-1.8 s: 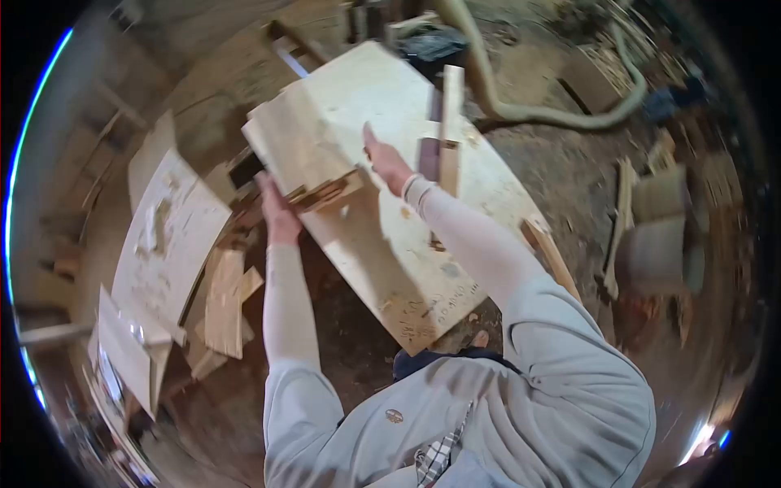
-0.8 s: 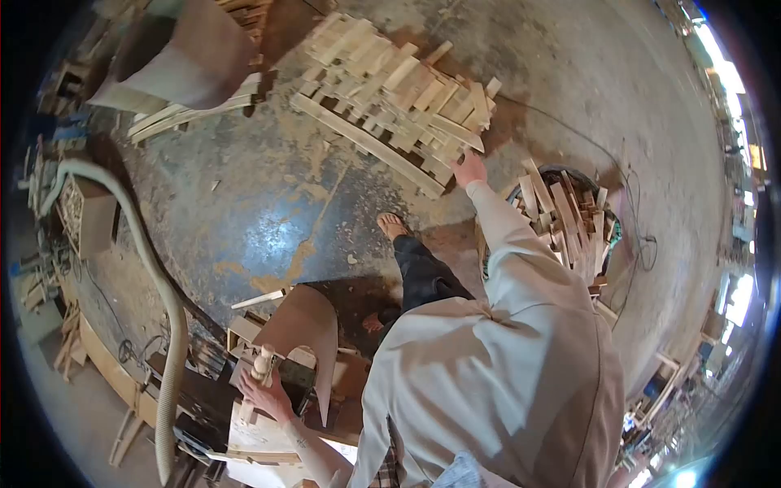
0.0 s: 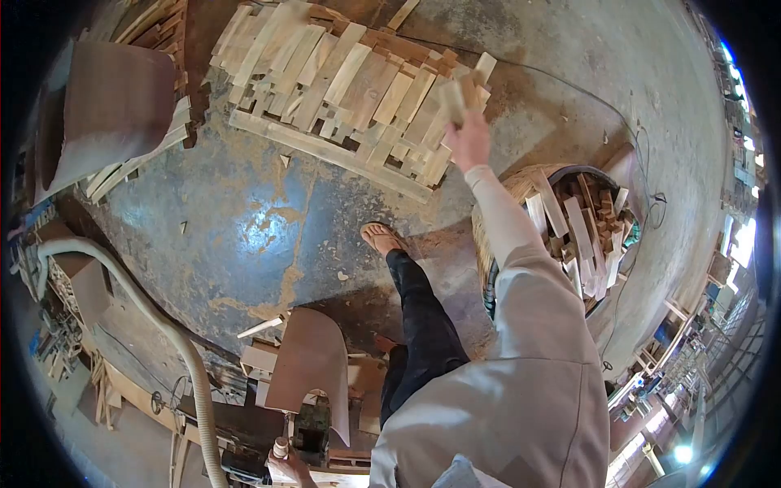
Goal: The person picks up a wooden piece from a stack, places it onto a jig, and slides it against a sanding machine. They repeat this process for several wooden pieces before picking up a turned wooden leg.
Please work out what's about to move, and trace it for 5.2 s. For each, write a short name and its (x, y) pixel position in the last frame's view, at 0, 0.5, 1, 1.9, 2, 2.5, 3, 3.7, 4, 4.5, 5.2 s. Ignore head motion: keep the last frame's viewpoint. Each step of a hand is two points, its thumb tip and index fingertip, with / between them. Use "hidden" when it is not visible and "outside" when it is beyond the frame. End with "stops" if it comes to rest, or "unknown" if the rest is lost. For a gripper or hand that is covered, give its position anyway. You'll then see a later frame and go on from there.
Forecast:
short brown wooden slat: (454, 104) (464, 91) (311, 322) outside outside outside outside outside outside outside outside
pale wooden slat: (469, 96) (471, 88) (325, 293) outside outside outside stops
left hand: (287, 445)/(270, 447) (285, 445)/(269, 447) (289, 445)/(267, 447) outside outside outside outside outside outside outside outside
right hand: (440, 130)/(456, 115) (462, 112)/(482, 98) (336, 337)/(335, 307) outside outside outside (272, 475)/(255, 465) (292, 477)/(276, 468) stops

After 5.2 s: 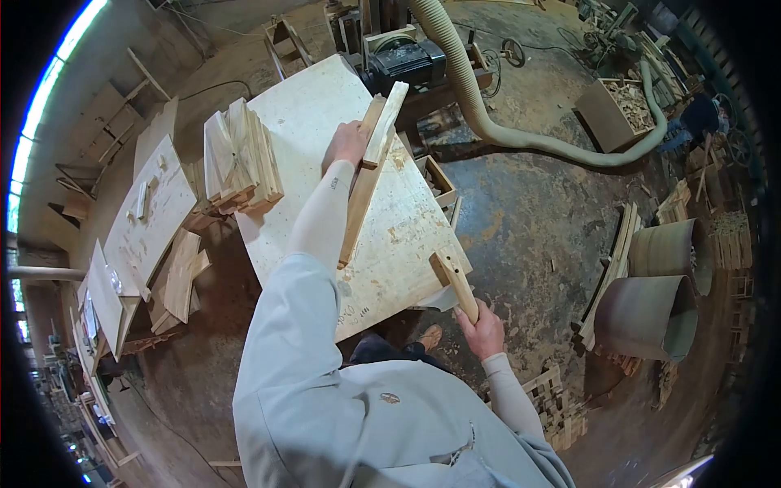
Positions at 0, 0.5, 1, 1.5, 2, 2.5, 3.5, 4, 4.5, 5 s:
sliding plywood table with fence and turned handle: (348, 198) (348, 193) (329, 164) (323, 145) (321, 152) (320, 146) (337, 188) (340, 179) (324, 157) (320, 151)
short brown wooden slat: (369, 120) (368, 117) (349, 93) (343, 80) (343, 84) (339, 79) (359, 114) (363, 102) (349, 82) (347, 84)
left hand: (366, 127)/(360, 124) (366, 122)/(360, 120) (348, 97)/(344, 94) (342, 82)/(339, 81) (343, 87)/(340, 85) (340, 81)/(338, 81) (356, 124)/(351, 121) (361, 107)/(356, 108) (347, 85)/(344, 86) (347, 86)/(343, 85)
right hand: (460, 311)/(472, 301) (461, 307)/(470, 297) (438, 262)/(448, 251) (426, 236)/(436, 230) (425, 240)/(437, 235) (418, 230)/(431, 234) (451, 292)/(460, 284) (450, 287)/(459, 279) (432, 251)/(442, 243) (429, 248)/(439, 244)

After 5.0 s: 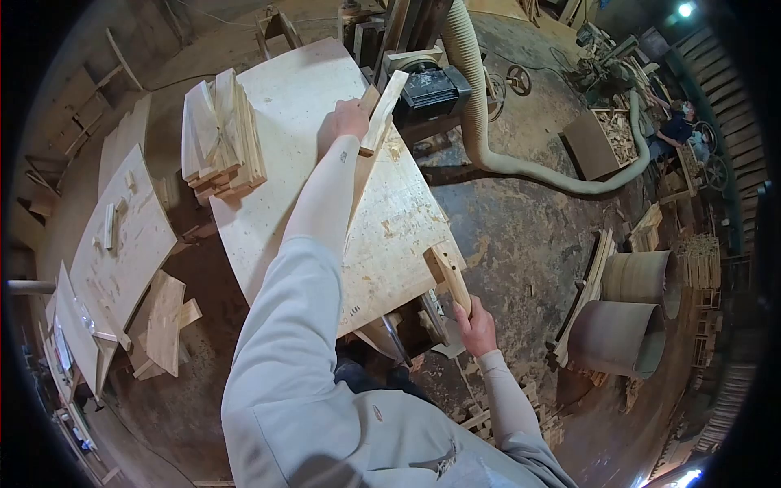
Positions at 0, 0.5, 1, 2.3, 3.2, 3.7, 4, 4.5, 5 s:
sliding plywood table with fence and turned handle: (336, 185) (349, 223) (367, 230) (333, 189) (356, 232) (356, 232) (356, 232) (367, 241) (332, 234)
short brown wooden slat: (367, 102) (383, 131) (393, 128) (367, 98) (457, 307) (659, 196) hidden hidden hidden
pale wooden slat: (204, 123) (204, 123) (204, 123) (204, 123) (204, 123) (204, 123) (204, 123) (201, 138) (198, 150)
left hand: (367, 106)/(361, 102) (382, 140)/(378, 130) (387, 135)/(382, 139) (367, 100)/(364, 103) (432, 303)/(433, 289) (449, 335)/(447, 317) (438, 337)/(435, 322) (382, 293)/(380, 281) (208, 154)/(191, 147)
right hand: (458, 307)/(464, 300) (471, 335)/(476, 327) (476, 350)/(481, 341) (458, 306)/(464, 300) (470, 329)/(477, 300) (663, 222)/(652, 212) (632, 226)/(626, 215) (487, 354)/(486, 332) (475, 341)/(484, 317)

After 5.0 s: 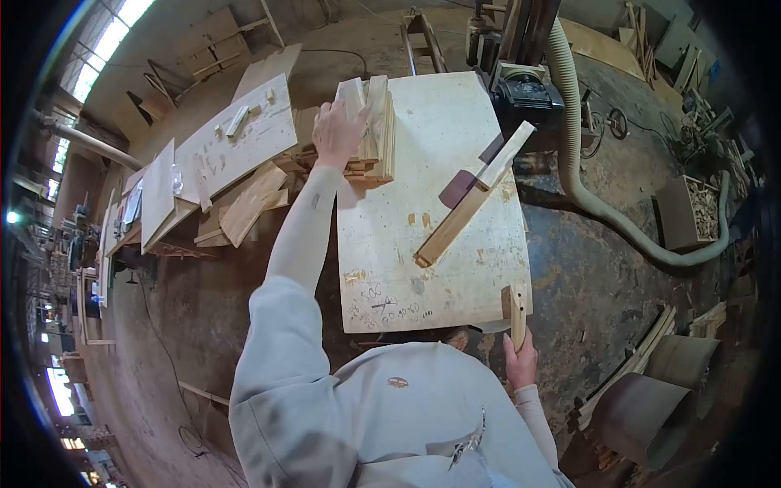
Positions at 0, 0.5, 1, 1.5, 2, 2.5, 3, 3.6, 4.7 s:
sliding plywood table with fence and turned handle: (433, 207) (435, 204) (445, 206) stops
pale wooden slat: (351, 107) (358, 111) (485, 128) (480, 144) (496, 142) (496, 142) (498, 138) (500, 134) (499, 141)
left hand: (358, 112)/(344, 102) (342, 108)/(358, 94) (469, 140)/(469, 130) (474, 159)/(467, 145) (495, 156)/(486, 145) (494, 153)/(485, 146) (496, 150)/(489, 141) stops
right hand: (507, 337)/(523, 323) (506, 335)/(520, 325) (505, 334)/(521, 324) (506, 336)/(520, 326) (503, 334)/(517, 326) (505, 337)/(517, 329) (503, 334)/(513, 333) (500, 330)/(511, 326) (500, 333)/(510, 334)

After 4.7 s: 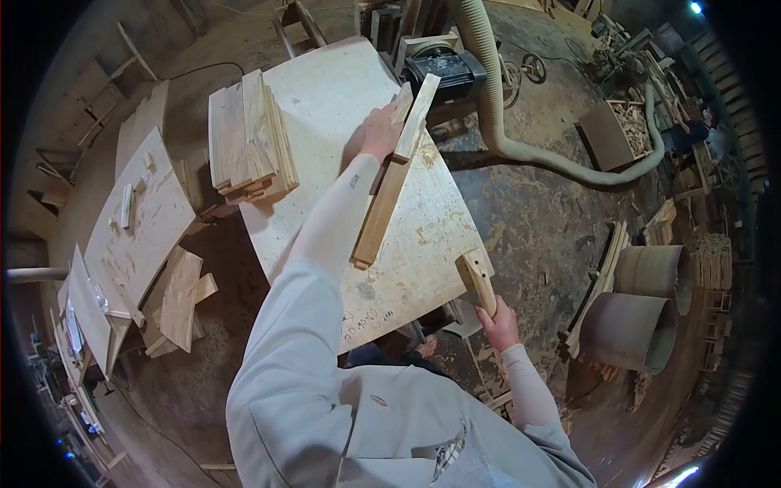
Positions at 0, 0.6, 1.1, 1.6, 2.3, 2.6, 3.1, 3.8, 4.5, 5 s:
sliding plywood table with fence and turned handle: (362, 193) (375, 189) (378, 183) (375, 194) (377, 202) (373, 196) (385, 190) (382, 189) (369, 198) (365, 189)
left hand: (400, 122)/(391, 108) (396, 127)/(386, 124) (399, 114)/(390, 115) (402, 108)/(393, 111) (399, 110)/(391, 108) (391, 109)/(385, 99) (395, 118)/(387, 121) (399, 106)/(394, 109) (402, 100)/(398, 102) (396, 100)/(389, 96)

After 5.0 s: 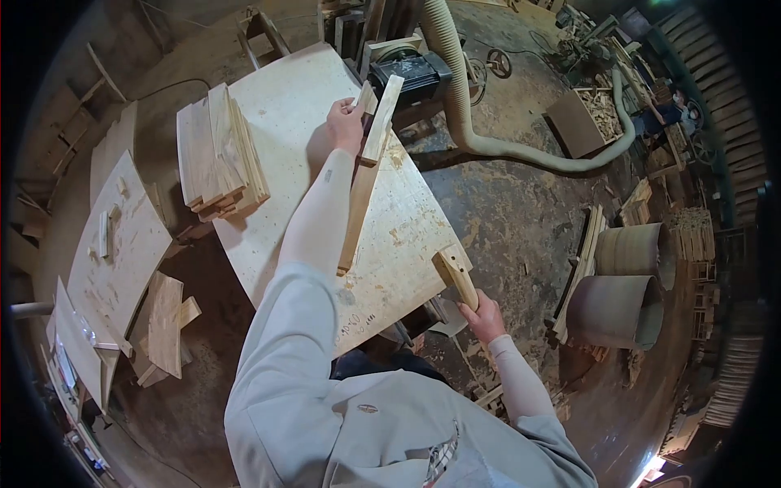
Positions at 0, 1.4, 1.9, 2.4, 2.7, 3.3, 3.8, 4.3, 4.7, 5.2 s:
sliding plywood table with fence and turned handle: (336, 195) (365, 192) (341, 189) (330, 186) (334, 187) (357, 180) (363, 184) (348, 208) (343, 213) (335, 214)
long light wooden slat: (225, 135) (225, 135) (223, 132) (254, 122) (339, 132) (359, 128) (358, 125) (358, 123) (357, 118) (356, 114)
left hand: (360, 104)/(353, 101) (342, 221)/(332, 207) (240, 151)/(221, 131) (250, 134)/(240, 112) (328, 141)/(327, 130) (355, 131)/(349, 128) (356, 129)/(348, 127) (358, 128)/(349, 125) (359, 123)/(350, 121) (351, 130)/(348, 120)
right hand: (460, 305)/(468, 298) (523, 252)/(515, 241) (477, 304)/(489, 274) (472, 297)/(483, 274) (471, 297)/(485, 274) (474, 294)/(481, 279) (468, 291)/(476, 289) stops

